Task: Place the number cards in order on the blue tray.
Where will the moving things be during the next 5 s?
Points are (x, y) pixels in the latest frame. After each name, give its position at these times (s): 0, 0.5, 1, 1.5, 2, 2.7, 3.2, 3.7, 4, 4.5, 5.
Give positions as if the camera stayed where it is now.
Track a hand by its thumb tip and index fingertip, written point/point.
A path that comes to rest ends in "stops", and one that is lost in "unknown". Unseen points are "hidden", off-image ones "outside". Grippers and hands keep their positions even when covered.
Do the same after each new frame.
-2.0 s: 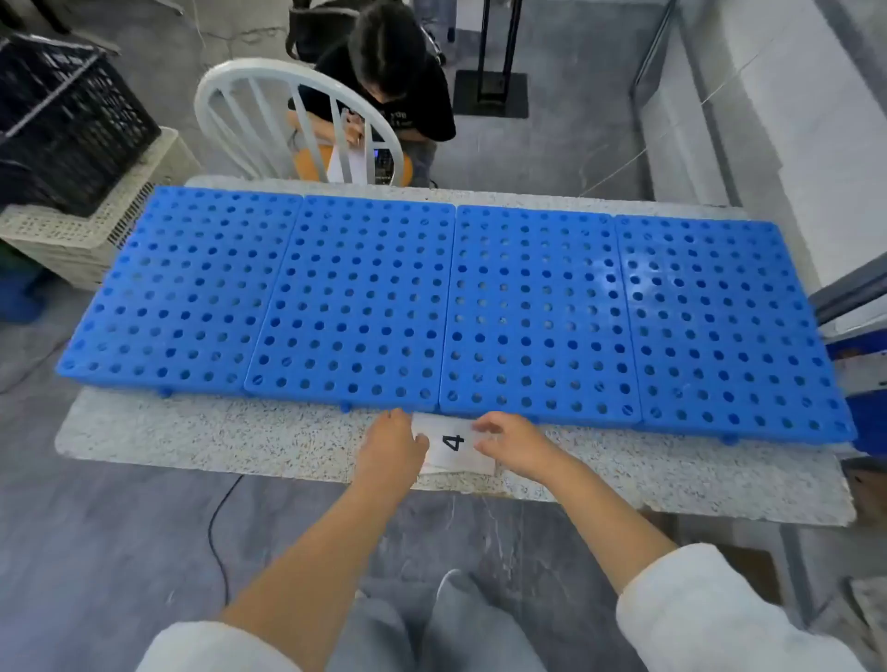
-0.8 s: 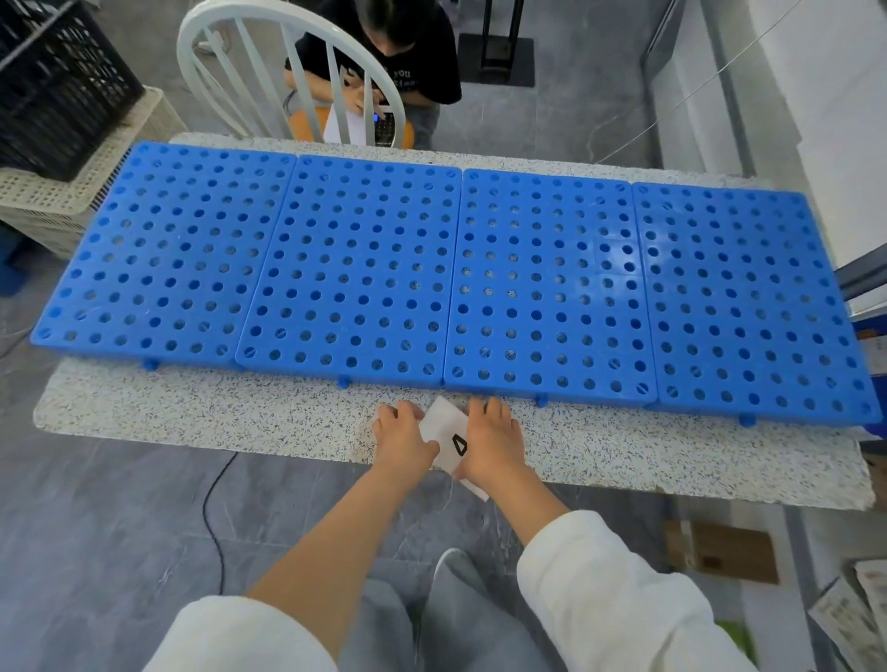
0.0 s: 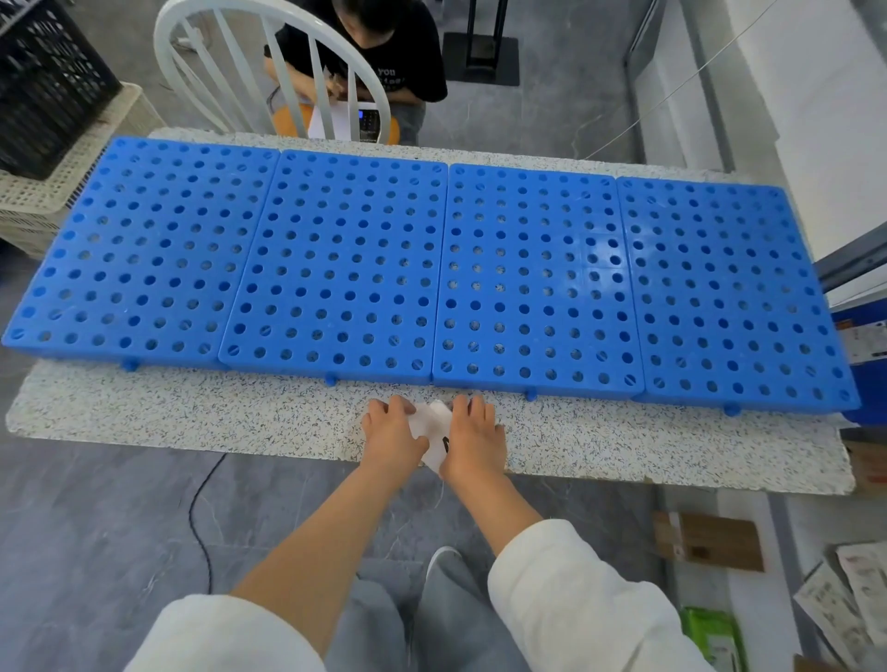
number card 4: (437, 438) (437, 437) (491, 311) outside outside (799, 47) (814, 139) (741, 314) (733, 345) (734, 360) (734, 360)
number card 2: hidden hidden hidden hidden hidden outside (802, 58) (815, 131) (813, 168) (857, 150) (752, 46)
left hand: (421, 436)/(408, 404) (443, 430)/(421, 415) (465, 286)/(447, 277) outside outside (753, 2)/(738, 18) (759, 83)/(741, 100) (747, 156)/(739, 165) (741, 189)/(730, 197) (769, 169)/(760, 178) (660, 69)/(623, 81)
right hand: (448, 458)/(459, 396) (449, 448)/(455, 405) (476, 316)/(498, 296) outside outside (850, 26)/(828, 43) (870, 150)/(840, 153) (778, 318)/(780, 321) (762, 339)/(770, 347) (804, 228)/(776, 259) (694, 105)/(679, 115)

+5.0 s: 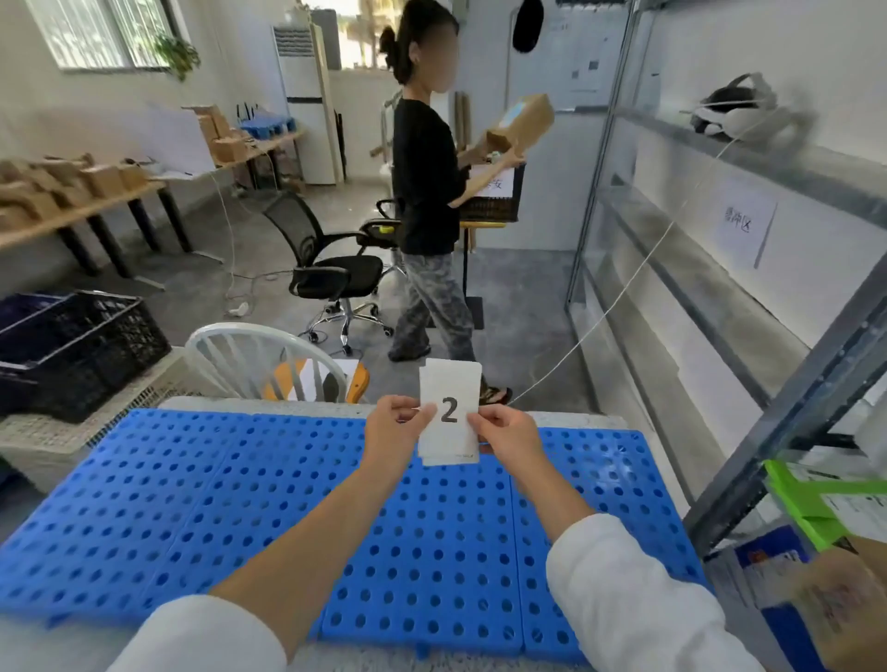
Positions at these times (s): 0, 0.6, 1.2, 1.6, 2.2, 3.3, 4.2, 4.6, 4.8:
number card 2: (449, 409) (295, 426) (236, 470) (244, 541) (228, 575) stops
number card 1: hidden hidden (286, 470) (316, 480) (302, 489) (114, 515) (110, 546) stops
number card 3: hidden hidden hidden hidden hidden (128, 450) (172, 488) (327, 496) (397, 531)
left hand: (433, 403)/(420, 406) (260, 426)/(258, 431) (198, 468)/(204, 475) (210, 535)/(204, 544) (195, 554)/(170, 561) (82, 515)/(66, 529) (171, 470)/(177, 464) (308, 462)/(317, 432) (355, 480)/(363, 446)
right hand: (469, 416)/(468, 418) (307, 423)/(302, 432) (285, 458)/(281, 472) (315, 471)/(313, 486) (301, 478)/(298, 498) (194, 441)/(202, 452) (230, 482)/(230, 500) (382, 492)/(382, 509) (438, 524)/(440, 551)

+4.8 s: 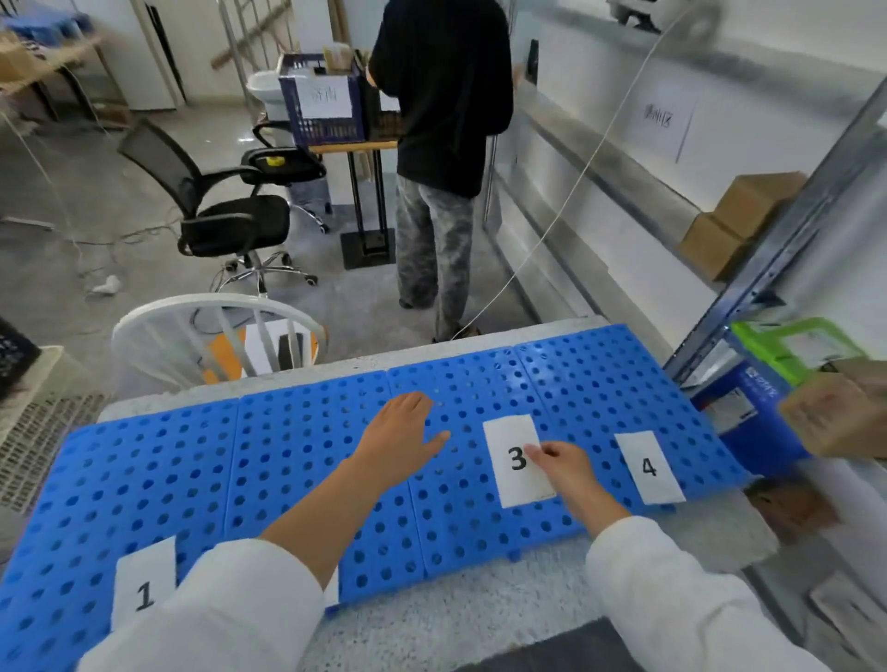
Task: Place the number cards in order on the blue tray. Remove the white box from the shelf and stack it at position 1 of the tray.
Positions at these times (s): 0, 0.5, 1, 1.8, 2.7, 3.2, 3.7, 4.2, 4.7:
number card 3: (518, 460) (519, 490) stops
left hand: (449, 427)/(433, 394) (490, 440)/(458, 413) (520, 373)/(490, 345) (885, 287)/(858, 229) outside outside outside outside outside
right hand: (527, 445)/(532, 467) (538, 477)/(556, 496) (590, 359)/(595, 369) outside outside outside outside outside outside

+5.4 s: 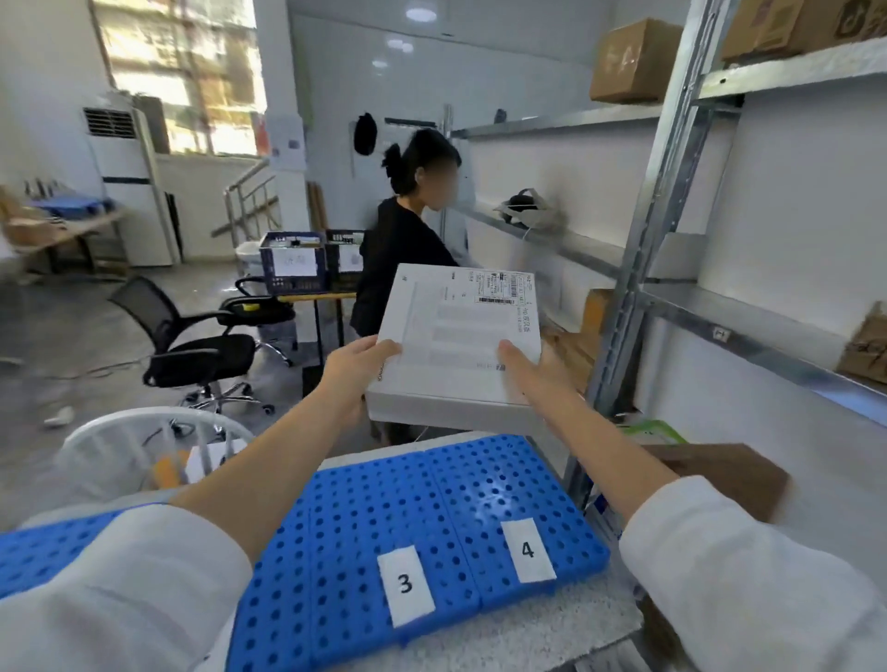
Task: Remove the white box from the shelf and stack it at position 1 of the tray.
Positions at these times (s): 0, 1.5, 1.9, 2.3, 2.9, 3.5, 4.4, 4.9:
white router box: (457, 342) (123, 502) (128, 562) (139, 589) (131, 593) (131, 593) hidden hidden
left hand: (400, 345)/(397, 341) outside outside outside outside/(7, 463) (221, 357)/(235, 324) (698, 514)/(735, 442) outside
right hand: (501, 340)/(507, 335) (61, 473)/(92, 459) (61, 523)/(90, 512) (67, 544)/(104, 530) (78, 465)/(109, 463) (256, 358)/(296, 339) (810, 562)/outside outside

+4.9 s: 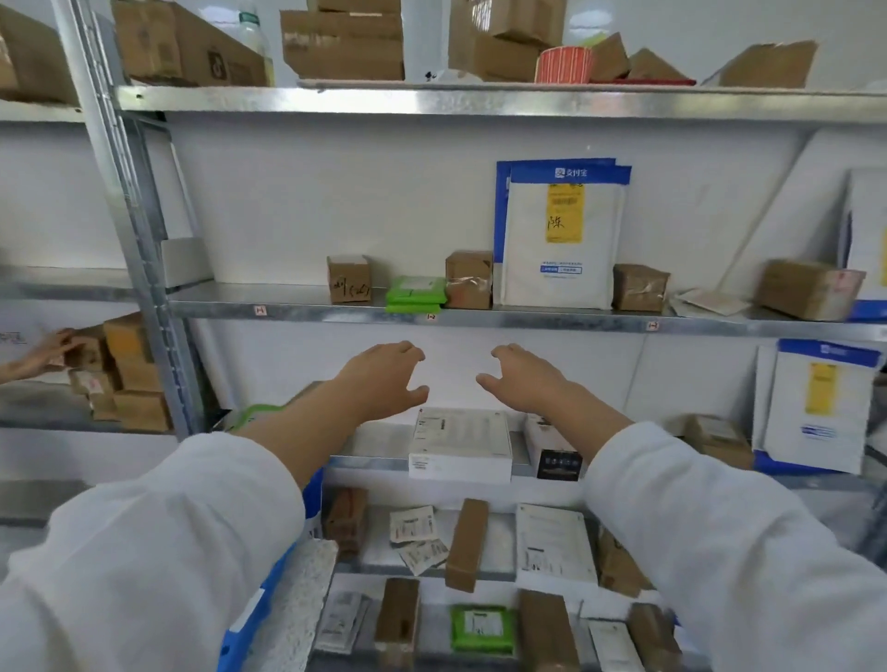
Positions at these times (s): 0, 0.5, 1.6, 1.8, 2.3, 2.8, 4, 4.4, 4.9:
white router box: (462, 442) (462, 442) (464, 434) (463, 438) (462, 443) (462, 443) (249, 480) (85, 581) outside
left hand: (432, 381)/(425, 347) (441, 403)/(438, 379) (452, 425)/(440, 416) (439, 430)/(428, 423) (435, 431)/(425, 438) (429, 440)/(429, 443) (174, 528)/(149, 502) outside outside
right hand: (479, 374)/(495, 354) (482, 409)/(502, 399) (495, 420)/(509, 412) (488, 425)/(503, 416) (482, 430)/(503, 436) (484, 432)/(500, 434) (296, 456)/(309, 436) (153, 532)/(157, 496) outside

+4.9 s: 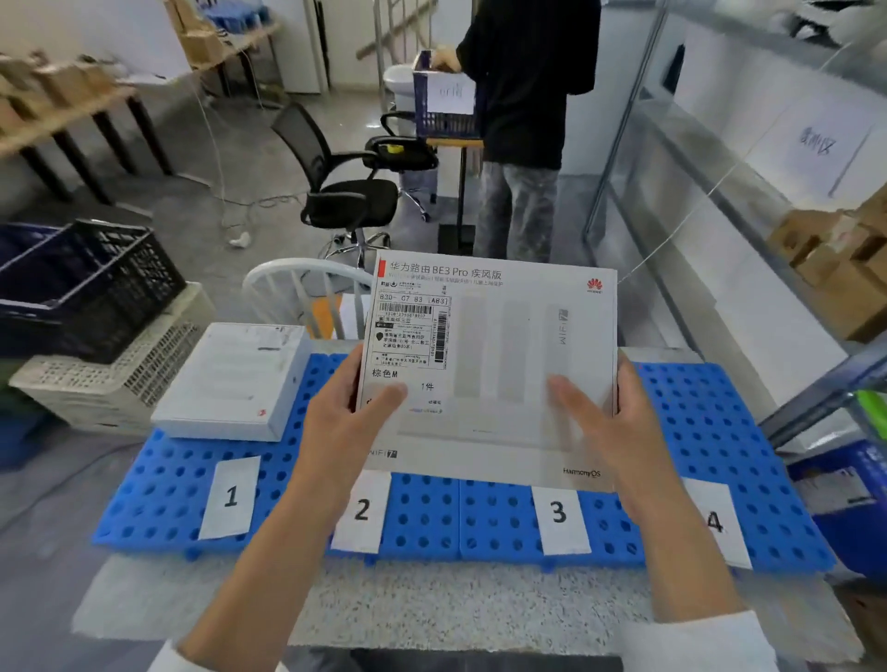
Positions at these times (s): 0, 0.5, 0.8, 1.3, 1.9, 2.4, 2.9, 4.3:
white router box: (489, 369) (258, 301) (208, 311) (204, 342) (198, 353) (198, 353) hidden hidden
left hand: (404, 385)/(396, 340) (201, 316)/(202, 288) (155, 326)/(156, 302) (159, 343)/(167, 329) (170, 327)/(175, 302) (238, 414)/(273, 368) outside unknown
right hand: (554, 376)/(582, 339) (310, 309)/(339, 287) (251, 312)/(284, 294) (238, 345)/(274, 330) (232, 341)/(260, 310) (297, 442)/(348, 392) outside unknown

